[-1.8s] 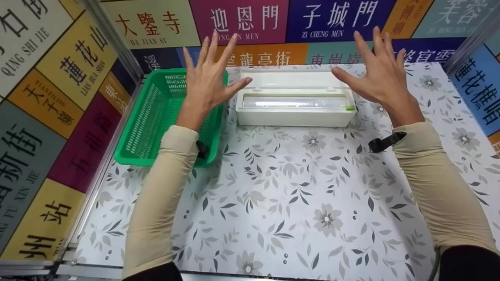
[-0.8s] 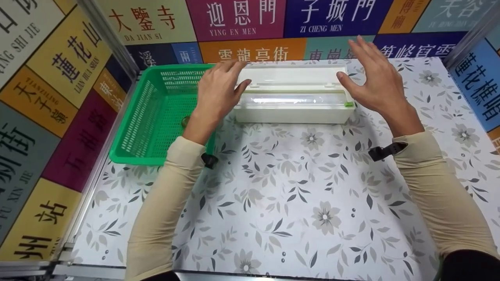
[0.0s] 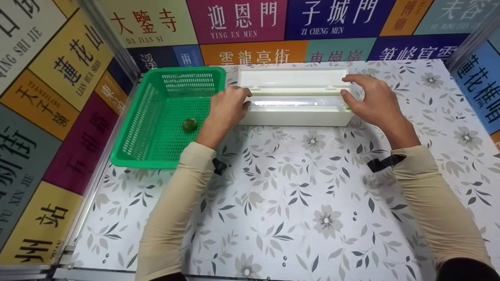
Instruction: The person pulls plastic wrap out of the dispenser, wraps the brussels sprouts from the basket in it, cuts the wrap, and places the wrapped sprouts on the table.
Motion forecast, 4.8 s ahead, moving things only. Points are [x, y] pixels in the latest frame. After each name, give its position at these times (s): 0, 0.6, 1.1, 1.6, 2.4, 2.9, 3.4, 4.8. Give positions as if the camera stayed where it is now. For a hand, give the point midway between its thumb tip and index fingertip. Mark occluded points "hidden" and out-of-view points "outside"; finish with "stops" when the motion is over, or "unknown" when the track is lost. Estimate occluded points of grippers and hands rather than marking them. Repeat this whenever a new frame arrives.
clear plastic wrap sheet: hidden [295, 102] [294, 102] [295, 102] [293, 100] [294, 99] [294, 97] [294, 85]
left hand: [255, 96] [255, 101] [255, 100] [249, 97] [250, 96] [251, 94] [251, 90] [249, 72]
right hand: [346, 82] [345, 97] [343, 99] [344, 98] [346, 92] [347, 89] [349, 86] [351, 64]

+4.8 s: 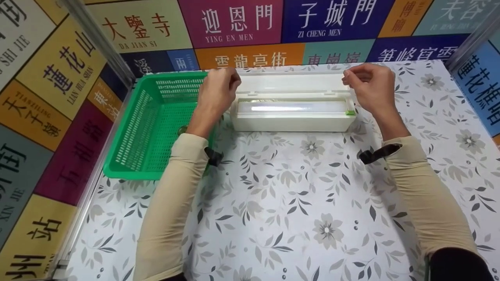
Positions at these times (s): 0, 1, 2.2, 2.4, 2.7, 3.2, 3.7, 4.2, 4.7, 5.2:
clear plastic wrap sheet: [291, 91] [293, 87] [293, 82] [295, 82] [295, 82] [295, 80] [296, 76] [297, 72] [299, 76] [299, 100]
left hand: [245, 78] [243, 68] [243, 59] [243, 58] [242, 56] [240, 53] [239, 44] [236, 36] [234, 42] [232, 81]
right hand: [349, 68] [353, 58] [364, 51] [365, 50] [368, 48] [372, 43] [376, 34] [383, 26] [388, 34] [387, 82]

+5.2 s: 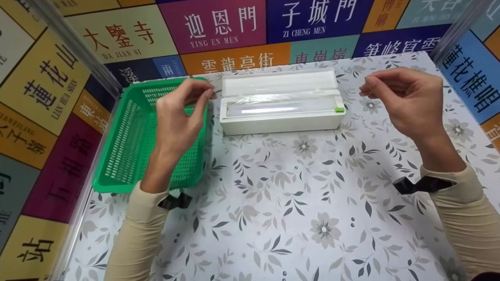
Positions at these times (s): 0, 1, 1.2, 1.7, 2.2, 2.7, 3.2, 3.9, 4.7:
clear plastic wrap sheet: [286, 101] [283, 142] [283, 146] [283, 149] stops
left hand: [217, 86] [235, 168] [235, 172] [228, 174] [230, 175] [243, 172] [199, 123] [191, 134] [188, 135]
right hand: [372, 78] [348, 153] [343, 163] [338, 170] [339, 176] stops

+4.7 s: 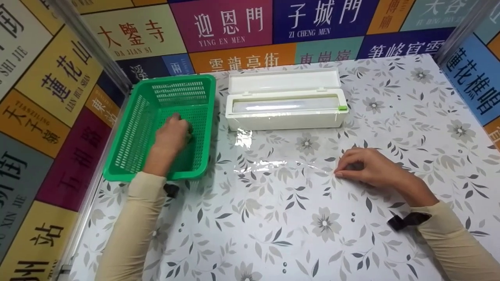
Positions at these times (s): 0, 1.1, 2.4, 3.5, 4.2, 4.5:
brussels sprout: [188, 130] [192, 121] [259, 128] [289, 149] [288, 149] [287, 145]
left hand: [194, 130] [202, 116] [267, 126] [298, 147] [297, 149] [288, 154]

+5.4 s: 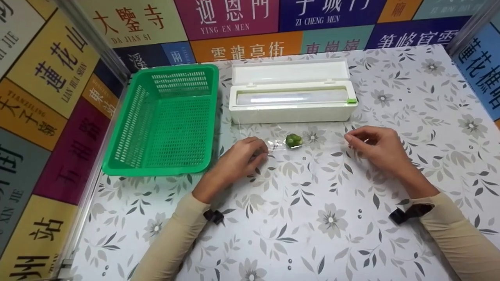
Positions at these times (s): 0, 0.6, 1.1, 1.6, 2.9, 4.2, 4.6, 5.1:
brussels sprout: [293, 140] [293, 140] [293, 140] [295, 138] [295, 134] [294, 129] stops
clear plastic wrap sheet: [301, 137] [301, 135] [301, 134] [302, 136] [294, 131] [295, 127] stops
left hand: [272, 151] [269, 131] [271, 132] [299, 136] [299, 130] [300, 125] stops
right hand: [351, 135] [350, 129] [348, 133] [348, 134] [301, 134] [304, 129] stops

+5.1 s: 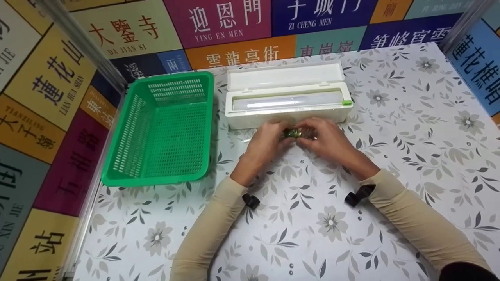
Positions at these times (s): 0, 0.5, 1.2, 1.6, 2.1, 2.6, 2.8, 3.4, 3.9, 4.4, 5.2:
clear plastic wrap sheet: [294, 131] [301, 135] [273, 136] stops
left hand: [297, 129] [296, 128] [301, 118] [332, 114] [352, 102] [355, 100] [353, 100] [350, 100] [348, 100] stops
right hand: [301, 132] [324, 102] [341, 100] stops

